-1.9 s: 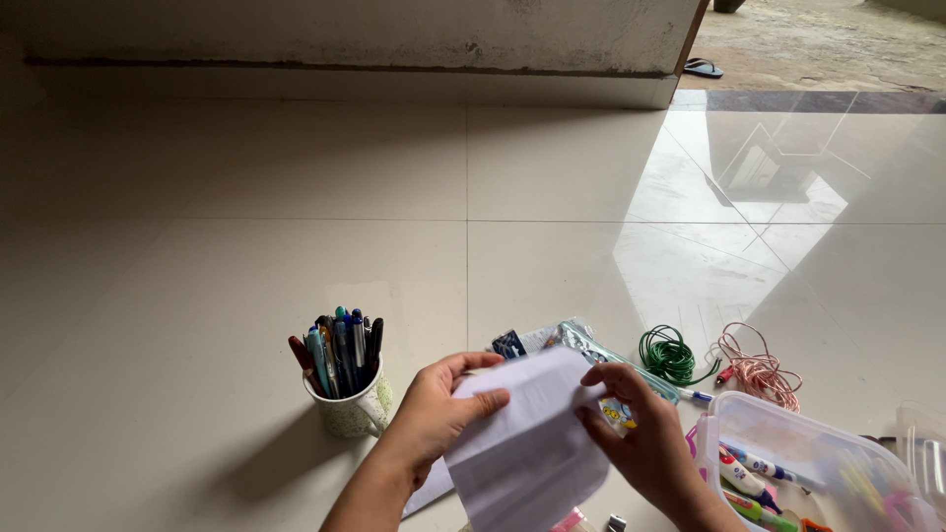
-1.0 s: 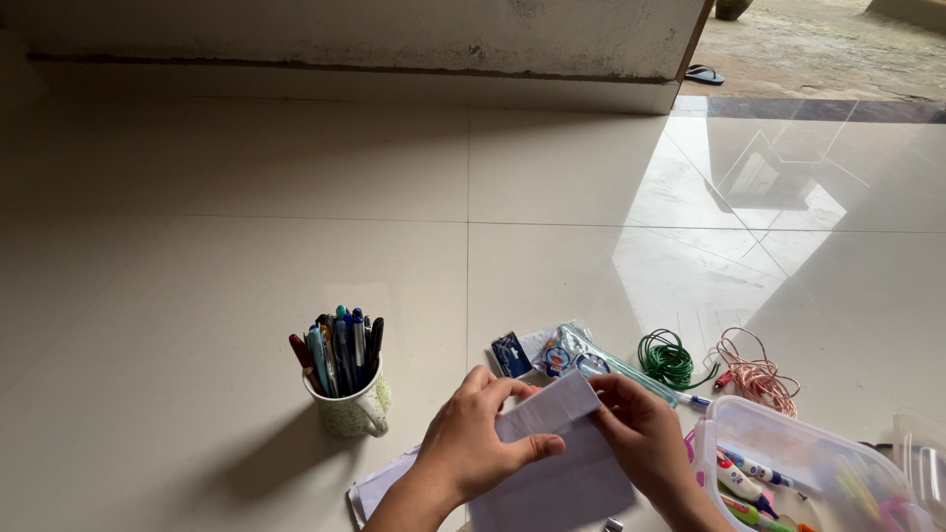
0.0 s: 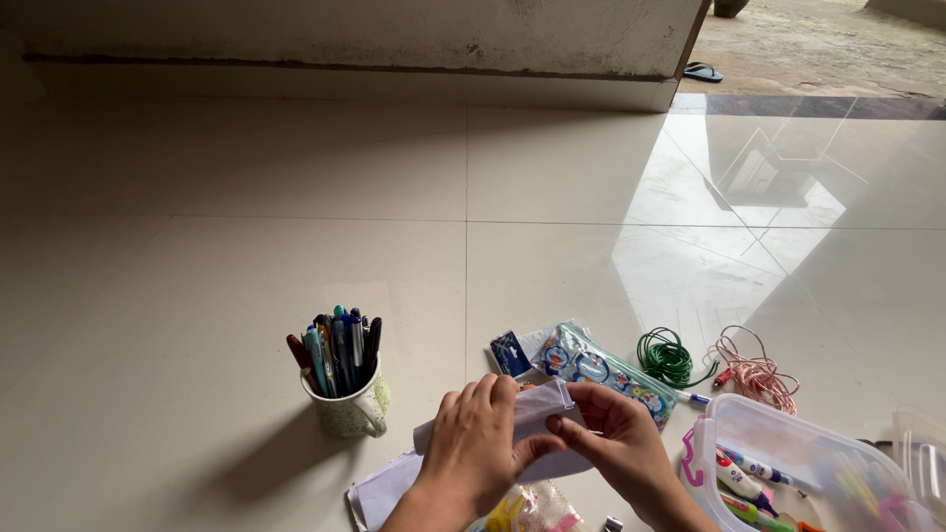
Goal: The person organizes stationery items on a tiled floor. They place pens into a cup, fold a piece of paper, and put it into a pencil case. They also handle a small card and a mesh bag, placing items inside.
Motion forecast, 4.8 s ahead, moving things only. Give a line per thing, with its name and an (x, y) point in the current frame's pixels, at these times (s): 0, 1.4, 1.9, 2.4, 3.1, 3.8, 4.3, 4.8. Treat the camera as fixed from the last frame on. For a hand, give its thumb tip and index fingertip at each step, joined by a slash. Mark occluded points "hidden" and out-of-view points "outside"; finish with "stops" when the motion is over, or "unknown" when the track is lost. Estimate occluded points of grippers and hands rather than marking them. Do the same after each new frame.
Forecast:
wide folded white paper: (529, 429) (539, 414) (514, 458) (471, 411) (427, 448) (461, 354) (351, 309) (308, 324)
red and pink patterned cloth: hidden hidden hidden hidden outside outside (387, 497) (480, 474)
left hand: (544, 430)/(511, 400) (565, 432)/(538, 403) (527, 389)/(549, 425) (451, 419)/(447, 415) (401, 454)/(403, 438) (457, 344)/(470, 329) (435, 353)/(464, 330) (270, 298)/(313, 273)
right hand: (557, 421)/(551, 394) (560, 418)/(569, 361) (552, 424)/(550, 387) (564, 408)/(566, 367) (752, 364)/(765, 317) outside (412, 340)/(390, 291) (548, 351)/(515, 359)

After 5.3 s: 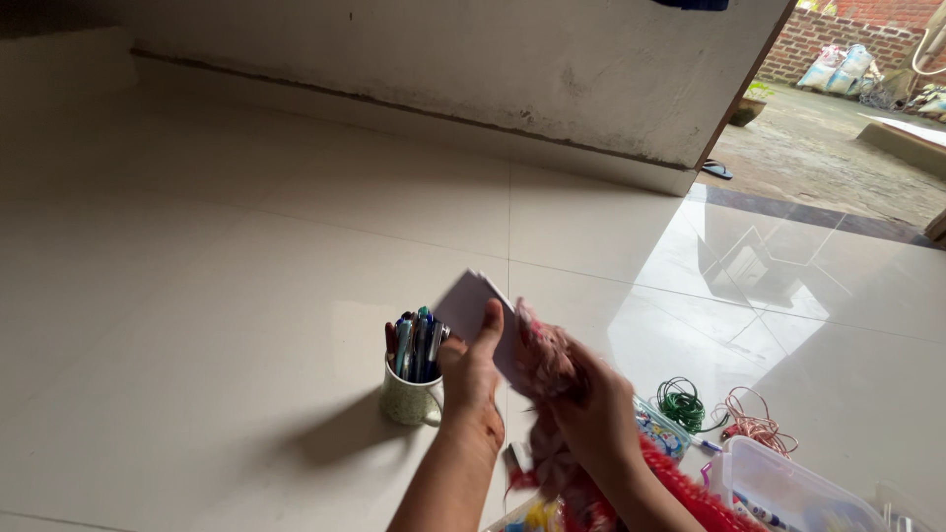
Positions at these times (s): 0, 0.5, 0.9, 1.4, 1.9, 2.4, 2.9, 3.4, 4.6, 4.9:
wide folded white paper: (485, 322) (522, 372) (543, 378) (575, 386) (537, 381) (578, 420) (625, 457) (647, 452) (665, 457) (665, 457)
narrow folded white paper: (487, 448) (487, 448) (487, 448) (487, 448) (487, 448) (487, 448) (496, 406) (497, 407) (578, 449) (570, 432)
red and pink patterned cloth: (559, 414) (543, 456) (571, 407) (661, 448) (581, 452) (616, 519) stops
left hand: (488, 301)/(496, 314) (491, 343)/(515, 333) (533, 359)/(553, 347) (500, 334)/(534, 318) (473, 325)/(499, 314) (529, 355)/(560, 368) (504, 437)/(478, 396) (487, 427)/(483, 413) (563, 408)/(558, 416) (570, 406)/(561, 409)
right hand: (553, 391)/(558, 337) (541, 466)/(537, 412) (551, 383)/(545, 347) (688, 403)/(668, 386) (580, 430)/(594, 401) (582, 463)/(579, 434) (610, 471)/(638, 414) (610, 459)/(628, 402) (617, 426)/(607, 425) (606, 423)/(587, 429)

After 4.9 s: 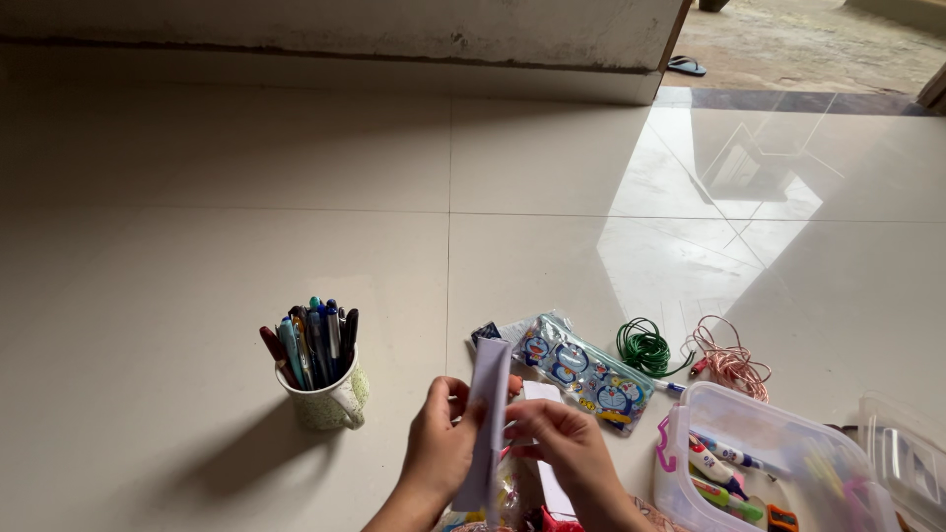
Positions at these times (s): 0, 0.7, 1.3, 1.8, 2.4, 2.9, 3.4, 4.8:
narrow folded white paper: (488, 426) (498, 428) (502, 414) (474, 426) (415, 473) stops
red and pink patterned cloth: (547, 522) (547, 522) (547, 522) (547, 522) (547, 522) (547, 522) outside (571, 489)
blue cartoon pencil case: (584, 372) (584, 372) (584, 372) (584, 372) (578, 366) (497, 362) (407, 386) (509, 374)
left hand: (480, 398)/(474, 400) (481, 404)/(492, 416) (508, 422)/(501, 403) (465, 430)/(466, 423) (447, 428)/(440, 378) (476, 379)/(384, 291) (367, 362)/(382, 368) (499, 421)/(526, 424)
right hand: (526, 411)/(508, 418) (516, 418)/(517, 400) (515, 418)/(510, 405) (514, 450)/(509, 427) (573, 403)/(603, 364) (573, 374)/(551, 372) (475, 480)/(490, 427) (599, 382)/(570, 389)

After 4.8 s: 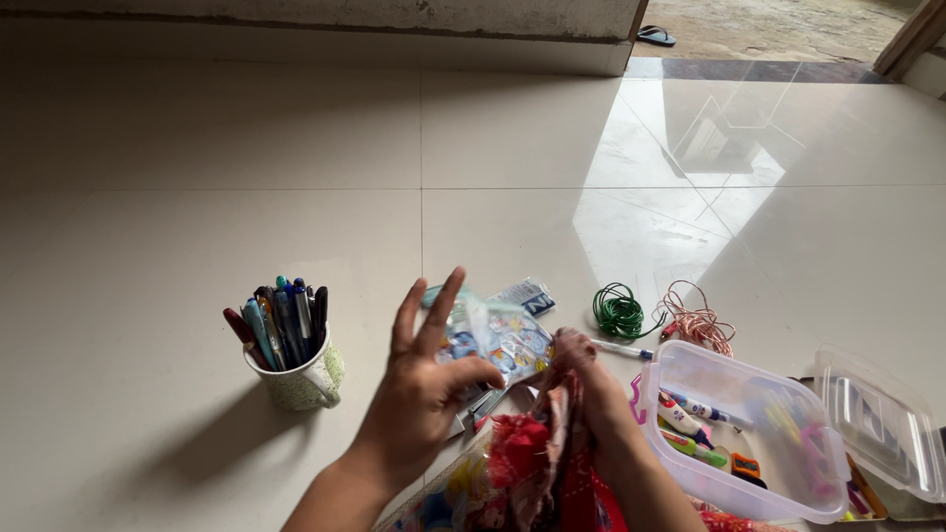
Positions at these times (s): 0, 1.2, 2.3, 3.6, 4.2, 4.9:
red and pink patterned cloth: (550, 443) (579, 422) (550, 490) (550, 490) (544, 511) (530, 423)
blue cartoon pencil case: (485, 337) (521, 416) (500, 367) (443, 370) (410, 365) (457, 394)
left hand: (476, 381)/(502, 381) (481, 368)/(537, 404) (527, 428)/(525, 377) (447, 377)/(401, 324) (437, 365)/(371, 326) (500, 404)/(473, 364)
right hand: (574, 341)/(546, 350) (588, 347)/(563, 322) (543, 364)/(515, 382) (495, 432)/(507, 425) (446, 499)/(438, 499) (452, 495)/(440, 477)

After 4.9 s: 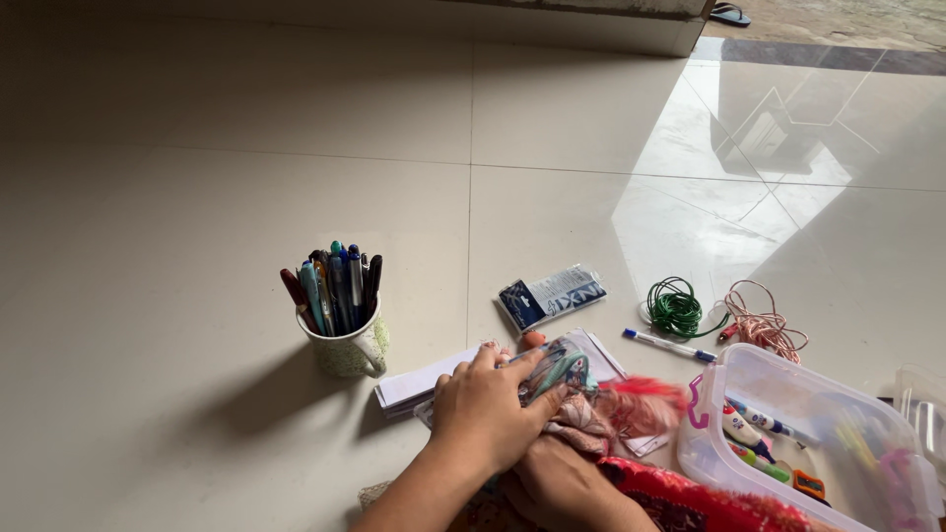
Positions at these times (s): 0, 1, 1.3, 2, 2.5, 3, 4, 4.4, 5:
wide folded white paper: (609, 378) (609, 378) (604, 373) (591, 401) (566, 390) (570, 365) (565, 385) (526, 356) (536, 362)
narrow folded white paper: (429, 381) (429, 381) (429, 381) (429, 381) (429, 381) (429, 381) (429, 381) (429, 381) (447, 336)
red and pink patterned cloth: (599, 417) (546, 495) (566, 452) stops
blue cartoon pencil case: (525, 377) (480, 343) (480, 347) (486, 344) (532, 349) (545, 369) (560, 372) (523, 361) (516, 363)
left hand: (564, 393)/(535, 349) (469, 322)/(439, 312) (488, 335)/(439, 312) (497, 342)/(440, 305) (534, 391)/(489, 331) (557, 417)/(495, 334) (509, 426)/(557, 357) (466, 365)/(441, 322) (420, 400)/(420, 368)
right hand: (502, 479)/(490, 459) (538, 451)/(508, 451) (600, 401)/(616, 353) (590, 361)/(583, 366) (567, 363)/(571, 355) (558, 370)/(573, 331) (576, 374)/(584, 376) (554, 376)/(569, 360) (601, 359)/(615, 338)

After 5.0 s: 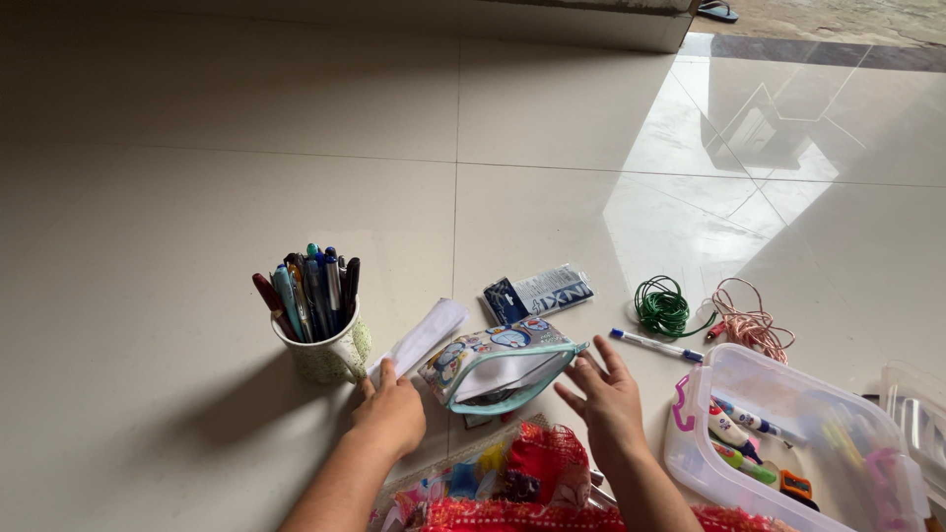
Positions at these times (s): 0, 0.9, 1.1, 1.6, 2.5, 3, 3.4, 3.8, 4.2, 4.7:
narrow folded white paper: (417, 344) (568, 406) (546, 460) (539, 395) (548, 356) hidden hidden hidden hidden hidden
blue cartoon pencil case: (500, 366) (501, 361) (503, 362) (520, 360) (545, 351) (545, 369) (518, 350) (475, 342) (469, 341) (489, 330)
left hand: (402, 407)/(402, 373) (484, 391)/(501, 379) (461, 407)/(476, 384) (492, 425)/(504, 389) (546, 417)/(515, 341) (511, 347)/(464, 310) (507, 354)/(479, 346) (486, 335)/(456, 336) (479, 335)/(466, 331) (482, 343)/(461, 329)
right hand: (584, 360)/(599, 339) (583, 400)/(585, 410) (555, 429)/(555, 444) (557, 386)/(553, 397) (580, 346)/(607, 351) (558, 363)/(549, 366) (572, 341)/(531, 343) (492, 393)/(496, 357) (485, 396)/(492, 361) (499, 382)/(506, 350)

